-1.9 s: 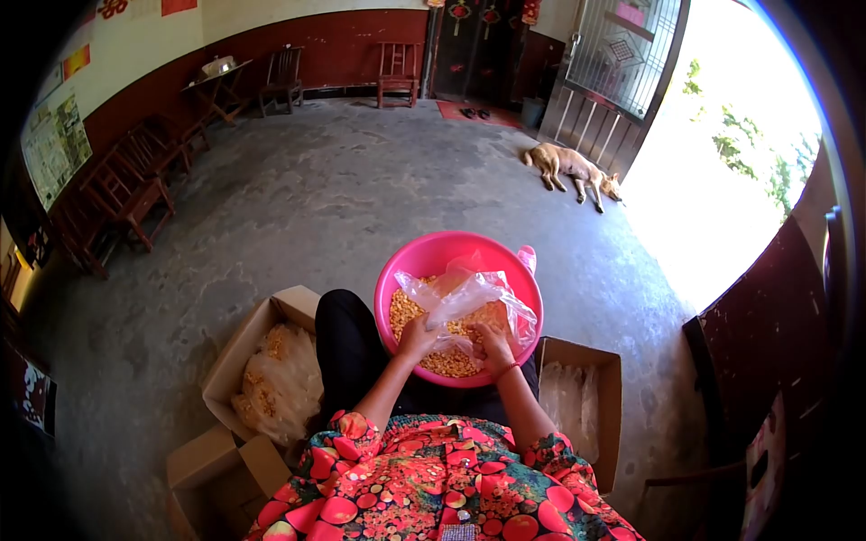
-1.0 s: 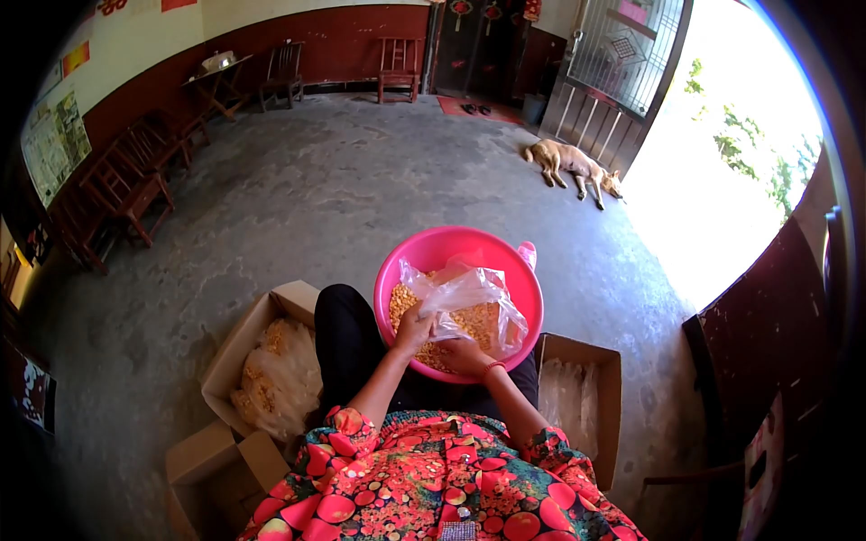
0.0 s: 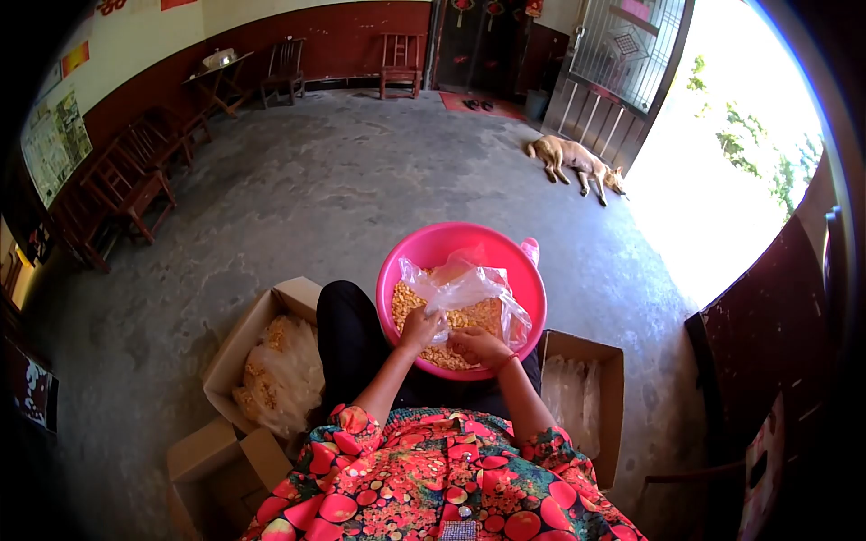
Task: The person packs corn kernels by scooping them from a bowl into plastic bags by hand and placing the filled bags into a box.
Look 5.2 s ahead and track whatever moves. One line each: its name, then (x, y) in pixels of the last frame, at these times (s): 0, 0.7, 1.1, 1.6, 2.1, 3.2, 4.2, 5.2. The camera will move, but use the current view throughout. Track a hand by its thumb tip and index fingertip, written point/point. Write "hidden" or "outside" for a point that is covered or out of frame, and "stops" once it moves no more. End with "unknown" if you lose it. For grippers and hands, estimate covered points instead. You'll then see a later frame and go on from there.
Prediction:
right hand: (454, 338)/(452, 347) (476, 318)/(467, 319) (438, 357)/(435, 350) (438, 359)/(441, 359) (468, 324)/(460, 329) (439, 359)/(432, 350) (440, 354)/(441, 360) (466, 325)/(461, 333)

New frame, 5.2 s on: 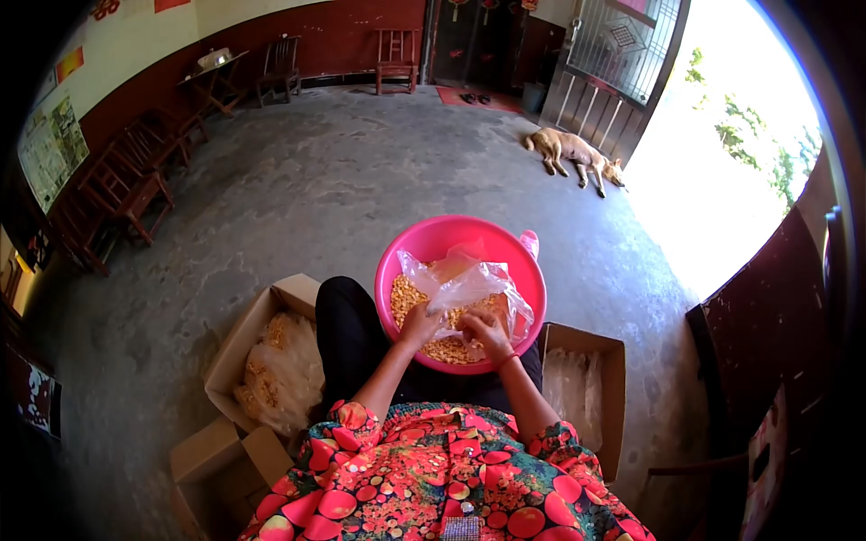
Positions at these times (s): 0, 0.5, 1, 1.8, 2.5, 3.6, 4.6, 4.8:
right hand: (466, 318)/(461, 326) (440, 355)/(436, 345) (438, 354)/(441, 353) (469, 313)/(465, 316) (438, 353)/(432, 348) (448, 332)/(442, 337) (440, 350)/(434, 341) (439, 354)/(436, 347)

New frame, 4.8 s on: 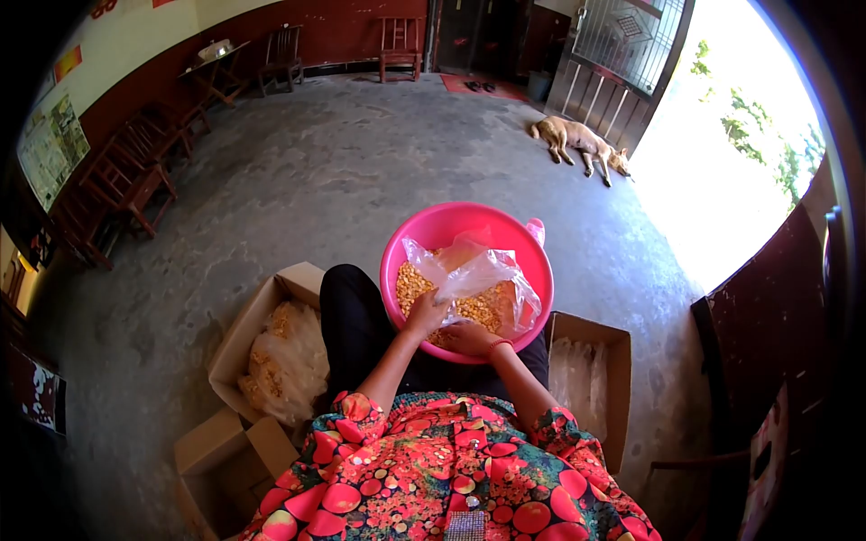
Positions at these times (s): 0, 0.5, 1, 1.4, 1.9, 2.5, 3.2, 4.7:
right hand: (445, 343)/(442, 336) (445, 341)/(447, 341) (484, 298)/(478, 301) (475, 302)/(474, 300) (444, 343)/(436, 335) (443, 345)/(445, 342) (463, 307)/(460, 315) (442, 343)/(436, 332)

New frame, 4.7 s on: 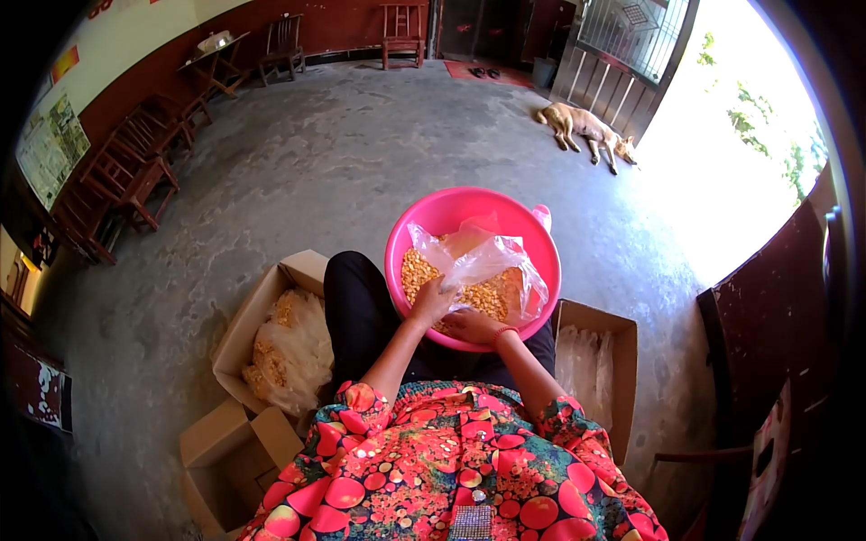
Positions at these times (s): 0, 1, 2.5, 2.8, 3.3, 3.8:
right hand: (448, 331)/(442, 320) (456, 312)/(456, 322) (451, 324)/(448, 314) (451, 332)/(447, 324) (457, 327)/(460, 314) (451, 325)/(454, 328)

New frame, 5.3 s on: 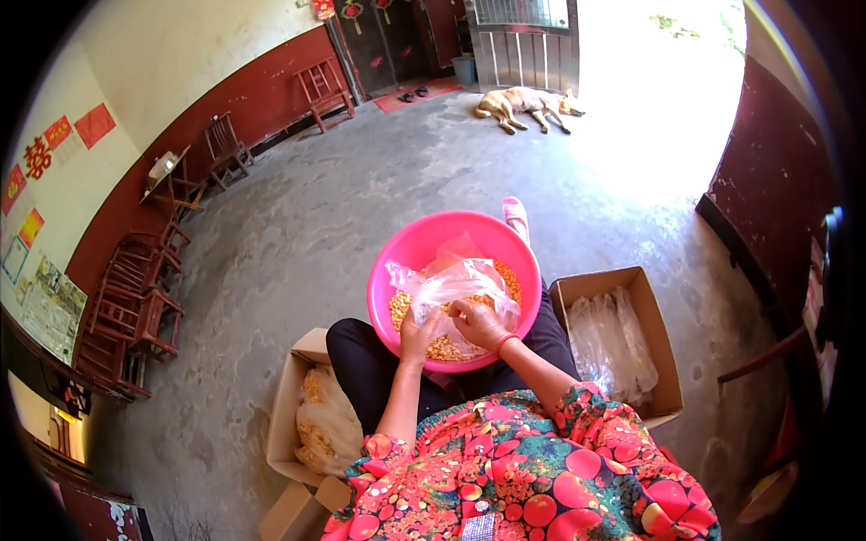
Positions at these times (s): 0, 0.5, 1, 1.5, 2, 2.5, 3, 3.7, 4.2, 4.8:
clear plastic bag: (453, 288) (458, 290) (454, 283) (456, 281) (463, 294) (463, 303) (469, 283) stops
left hand: (437, 311)/(432, 299) (443, 324)/(445, 312) (421, 312)/(422, 291) (426, 310)/(422, 296) (426, 316)/(417, 289) (442, 311)/(445, 320) (425, 302)/(430, 310) (427, 303)/(440, 310) stops
right hand: (457, 315)/(458, 313) (484, 325)/(486, 318) (497, 269)/(495, 267) (489, 285)/(485, 276) (483, 261)/(481, 243) (488, 268)/(495, 253) (469, 341)/(470, 338) (475, 335)/(475, 325) (454, 347)/(454, 344) (468, 300)/(465, 295)

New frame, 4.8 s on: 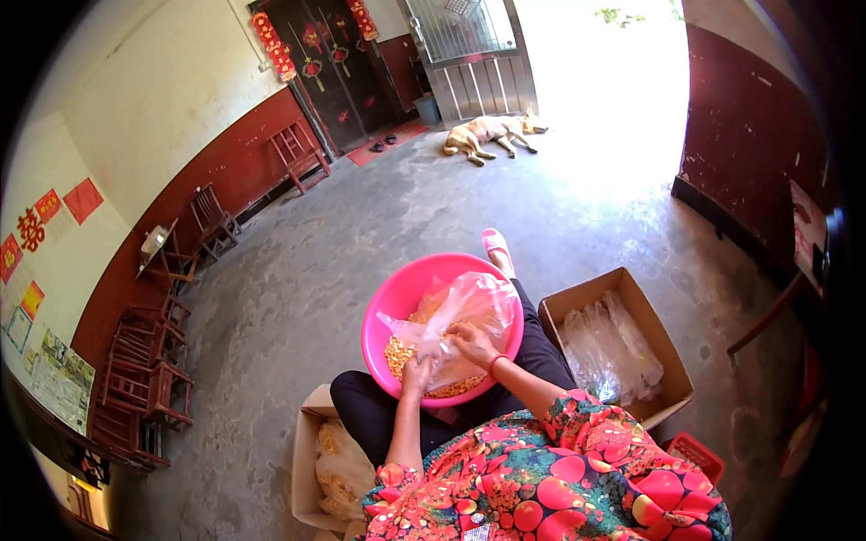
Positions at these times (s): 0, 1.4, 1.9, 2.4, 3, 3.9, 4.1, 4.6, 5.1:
left hand: (427, 357)/(433, 355) (419, 350)/(427, 351) (419, 350)/(429, 354) (417, 343)/(442, 351) (401, 342)/(424, 337) (425, 352)/(430, 349) (424, 353)/(426, 350) (442, 357)/(442, 360) (418, 349)/(423, 348)
right hand: (455, 336)/(452, 332) (444, 383)/(449, 383) (458, 336)/(453, 343) (450, 343)/(445, 340) (445, 387)/(440, 383) (447, 383)/(449, 385) (448, 355)/(445, 363) (453, 339)/(452, 335) (458, 369)/(459, 350)

